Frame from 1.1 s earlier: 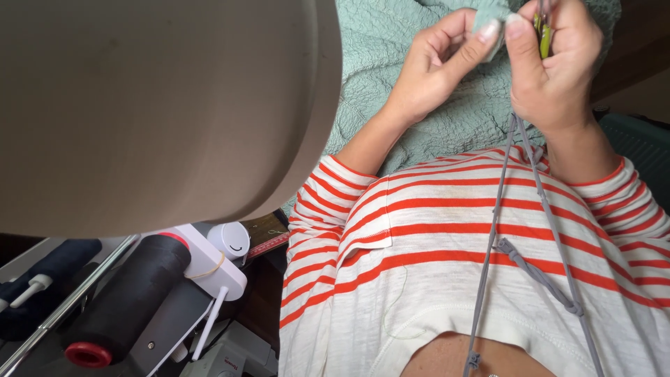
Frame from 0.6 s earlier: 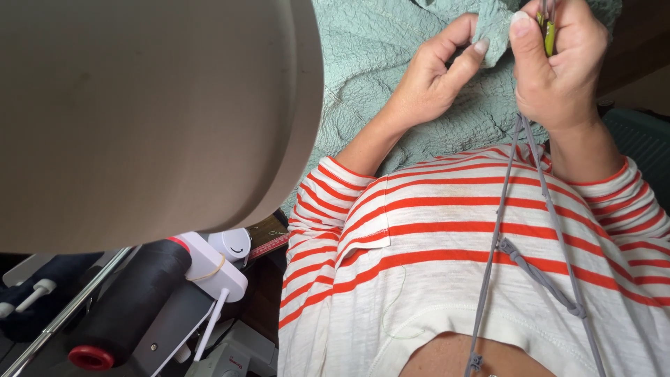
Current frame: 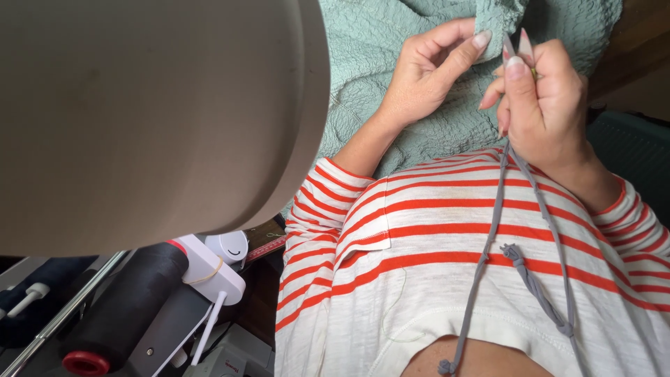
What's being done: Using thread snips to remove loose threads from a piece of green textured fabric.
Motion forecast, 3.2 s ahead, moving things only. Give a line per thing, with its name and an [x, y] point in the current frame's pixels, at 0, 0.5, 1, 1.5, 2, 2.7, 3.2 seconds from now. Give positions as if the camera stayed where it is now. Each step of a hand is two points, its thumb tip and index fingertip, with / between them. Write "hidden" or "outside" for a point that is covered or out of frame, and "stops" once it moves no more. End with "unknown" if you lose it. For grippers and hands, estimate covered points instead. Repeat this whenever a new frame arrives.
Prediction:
yellow-green thread snips: [523, 63] [533, 63] [536, 63] [534, 63] [535, 62] [516, 72] [508, 74]
left hand: [484, 42]/[501, 37] [487, 40]/[504, 40] [483, 38]/[503, 48] [483, 37]/[506, 49] [484, 39]/[503, 39] [485, 42]/[498, 40] [486, 42]/[493, 46]
right hand: [518, 60]/[514, 72] [515, 57]/[514, 74] [520, 57]/[527, 76] [517, 58]/[523, 72] [515, 56]/[517, 70] [502, 67]/[510, 75] [530, 49]/[485, 91]

